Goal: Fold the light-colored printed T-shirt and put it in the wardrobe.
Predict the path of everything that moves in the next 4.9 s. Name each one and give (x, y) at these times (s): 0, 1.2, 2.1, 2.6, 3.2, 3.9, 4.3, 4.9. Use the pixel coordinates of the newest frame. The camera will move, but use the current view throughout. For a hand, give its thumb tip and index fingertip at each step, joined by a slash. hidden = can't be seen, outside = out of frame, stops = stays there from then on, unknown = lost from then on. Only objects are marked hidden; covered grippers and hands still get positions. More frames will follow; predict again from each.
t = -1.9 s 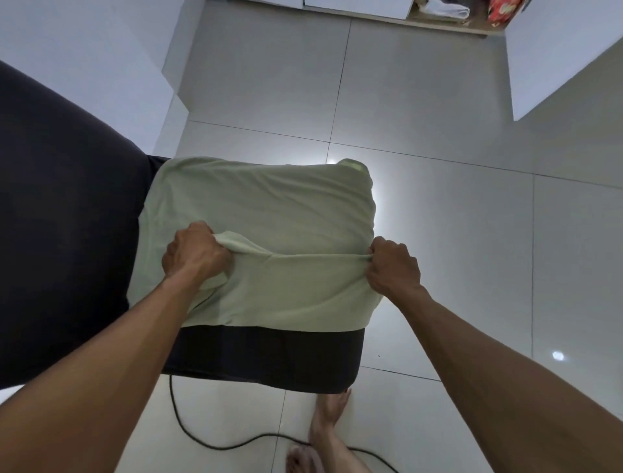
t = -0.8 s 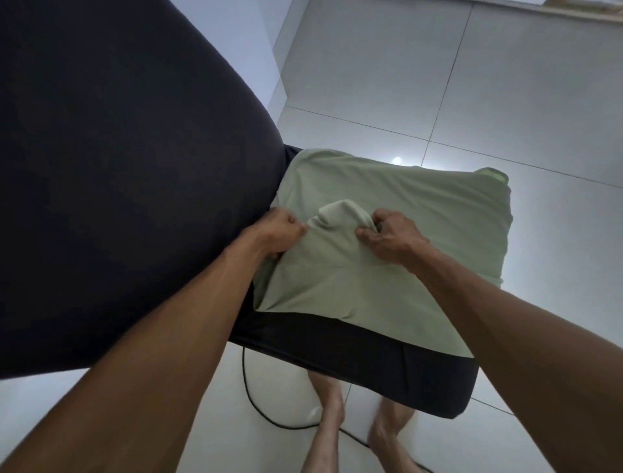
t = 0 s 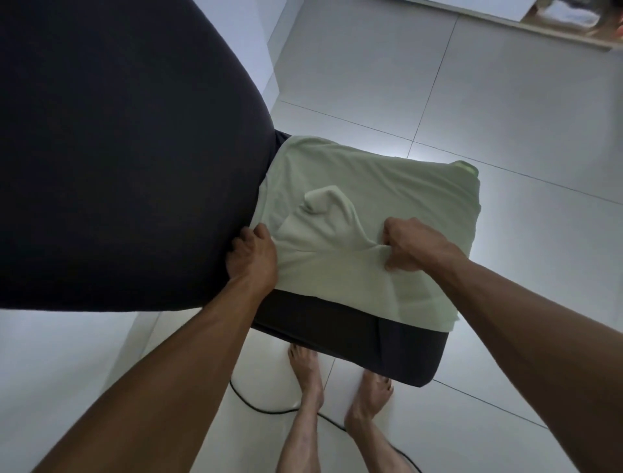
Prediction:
light green printed T-shirt: (362, 234) (357, 235) (362, 233) (356, 228) (360, 230) (363, 230) (366, 227) (381, 231)
left hand: (261, 260)/(256, 237) (313, 283)/(283, 271) (339, 192)/(323, 182) (304, 209)/(295, 185) (296, 233)/(292, 242) (343, 234)/(330, 214) (424, 256)/(419, 250) (419, 261)/(417, 256)
right hand: (392, 261)/(390, 241) (319, 191)/(328, 178) (367, 227)/(393, 215) (355, 237)/(363, 219) (358, 261)/(376, 256) (415, 268)/(414, 246) (455, 266)/(460, 265) (489, 272)/(481, 271)

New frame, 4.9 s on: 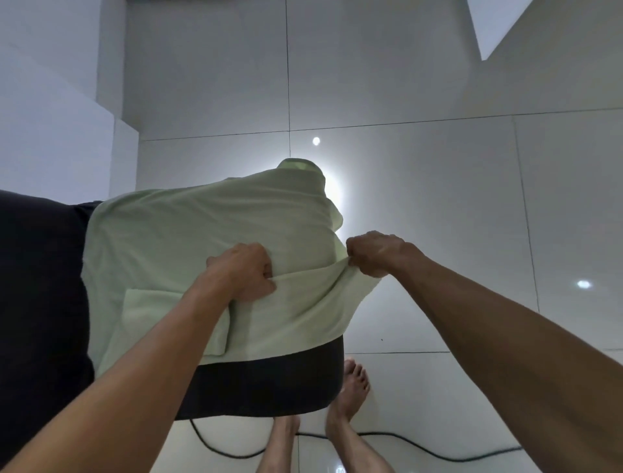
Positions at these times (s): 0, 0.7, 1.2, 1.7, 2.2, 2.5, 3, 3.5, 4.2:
light green printed T-shirt: (224, 268) (219, 272) (206, 276) (215, 268) (226, 252) (212, 254) (213, 274) (217, 296) (212, 296)
left hand: (270, 285)/(262, 283) (269, 279)/(262, 283) (273, 277)/(252, 256) (247, 194)/(234, 168) (275, 146)/(259, 155) (237, 161)/(218, 160) (157, 199)/(170, 187) (165, 302)/(172, 290) (179, 347)/(181, 317)
right hand: (358, 257)/(356, 257) (332, 255)/(322, 248) (304, 276)/(302, 255) (277, 177)/(280, 149) (282, 146)/(296, 153) (283, 141)/(298, 147) (345, 182)/(334, 168) (354, 265)/(345, 250) (258, 300)/(250, 268)

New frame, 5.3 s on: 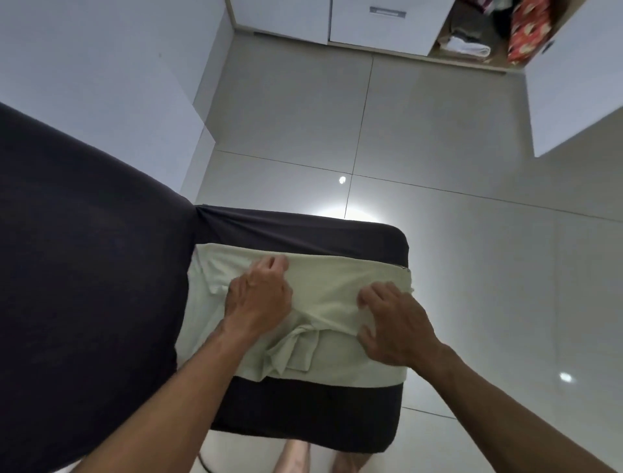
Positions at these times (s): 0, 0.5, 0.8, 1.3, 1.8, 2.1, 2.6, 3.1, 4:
light green printed T-shirt: (302, 317) (314, 318) (325, 318) (325, 316) (326, 320) (315, 316) (302, 318) (296, 323) (296, 316)
left hand: (282, 277)/(286, 264) (373, 298)/(358, 276) (377, 300)/(362, 280) (379, 299)/(361, 278) (320, 301)/(311, 292) (243, 333)/(219, 339) (230, 344)/(217, 341) (246, 288)/(239, 293) (257, 291)/(252, 272)
right hand: (363, 334)/(365, 309) (442, 331)/(433, 320) (437, 378)/(431, 351) (432, 282)/(427, 262) (380, 319)/(372, 294) (312, 351)/(293, 326) (281, 360)/(283, 344) (282, 282)/(282, 285) (305, 300)/(292, 284)

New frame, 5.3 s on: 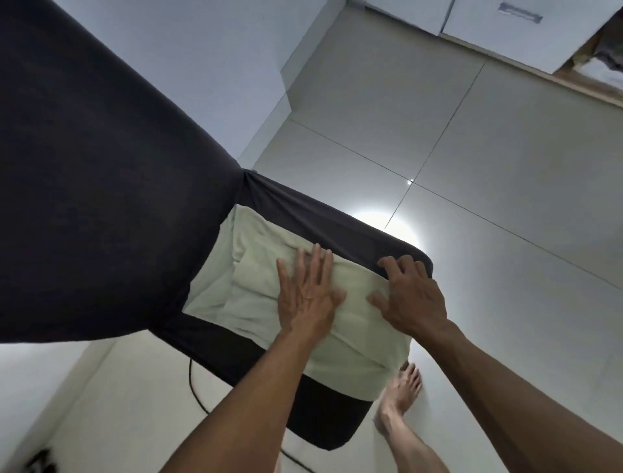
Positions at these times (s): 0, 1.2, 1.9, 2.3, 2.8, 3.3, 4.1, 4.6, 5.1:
light green printed T-shirt: (302, 302) (323, 311) (382, 345) (413, 369) (426, 384) (403, 377) (296, 307) (296, 296) (288, 298)
left hand: (342, 285)/(326, 246) (418, 366)/(387, 371) (502, 431)/(483, 419) (522, 467)/(512, 460) outside outside/(462, 451) (218, 307)/(231, 318) (205, 284)/(216, 298) (253, 320)/(230, 339)
right hand: (368, 292)/(381, 263) (418, 335)/(411, 313) (509, 384)/(484, 368) (522, 385)/(510, 377) (560, 398)/(538, 374) (528, 370)/(496, 367) (255, 239)/(278, 245) (236, 225)/(255, 231) (279, 250)/(287, 233)

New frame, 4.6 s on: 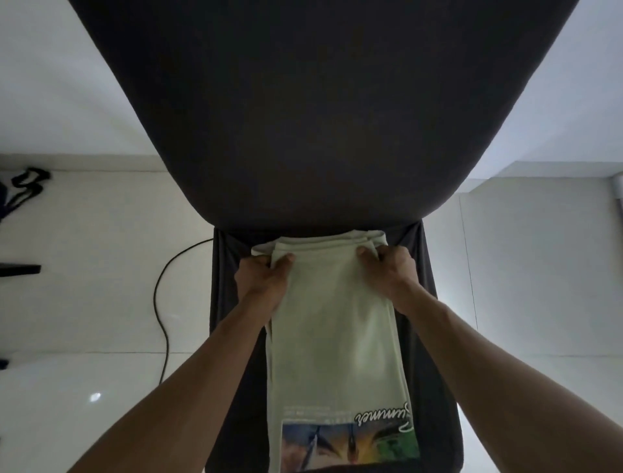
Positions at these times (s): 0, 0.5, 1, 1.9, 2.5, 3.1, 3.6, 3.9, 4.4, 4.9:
light green printed T-shirt: (333, 351) (332, 352) (337, 364) (331, 369) (331, 360) (317, 370) (319, 385) (334, 416) (349, 380) (344, 381)
left hand: (289, 251)/(280, 265) (291, 330)/(258, 316) (286, 446)/(274, 452) (324, 429)/(306, 380) (310, 403)/(287, 378) (357, 365)/(347, 390) (319, 346)/(333, 376) (327, 339)/(337, 360) (289, 321)/(307, 335) (303, 397)/(310, 418)
right hand: (364, 245)/(366, 264) (376, 314)/(391, 306) (396, 434)/(407, 429) (373, 432)/(379, 378) (381, 368)/(396, 371) (350, 415)/(341, 411) (360, 368)/(350, 379) (379, 355)/(330, 392) (406, 309)/(388, 298) (392, 386)/(384, 389)

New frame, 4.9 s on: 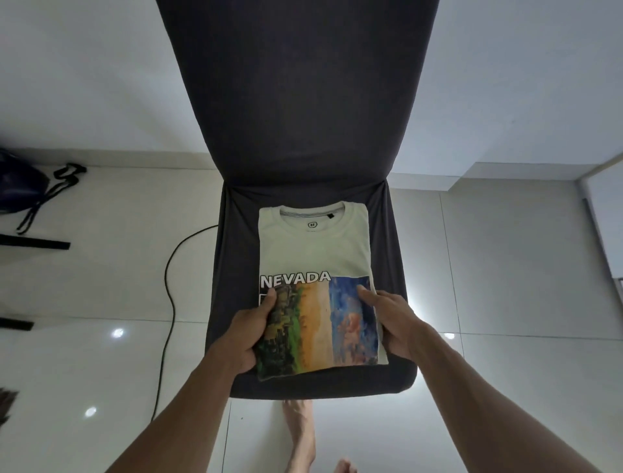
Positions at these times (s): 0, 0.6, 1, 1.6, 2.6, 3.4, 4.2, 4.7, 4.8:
light green printed T-shirt: (317, 288) (315, 303) (315, 302) (315, 300) (316, 293) (315, 297) (380, 285) hidden hidden
left hand: (284, 293)/(290, 317) (281, 364)/(266, 365) (279, 381)/(267, 385) (318, 338)/(310, 306) (286, 238)/(264, 217) (286, 282)/(277, 281) (362, 246)/(365, 226) unknown
right hand: (354, 291)/(350, 301) (366, 350)/(371, 346) (364, 361)/(370, 368) (318, 330)/(332, 294) (342, 230)/(355, 209) (355, 273)/(355, 297) (432, 255)/(411, 262) unknown

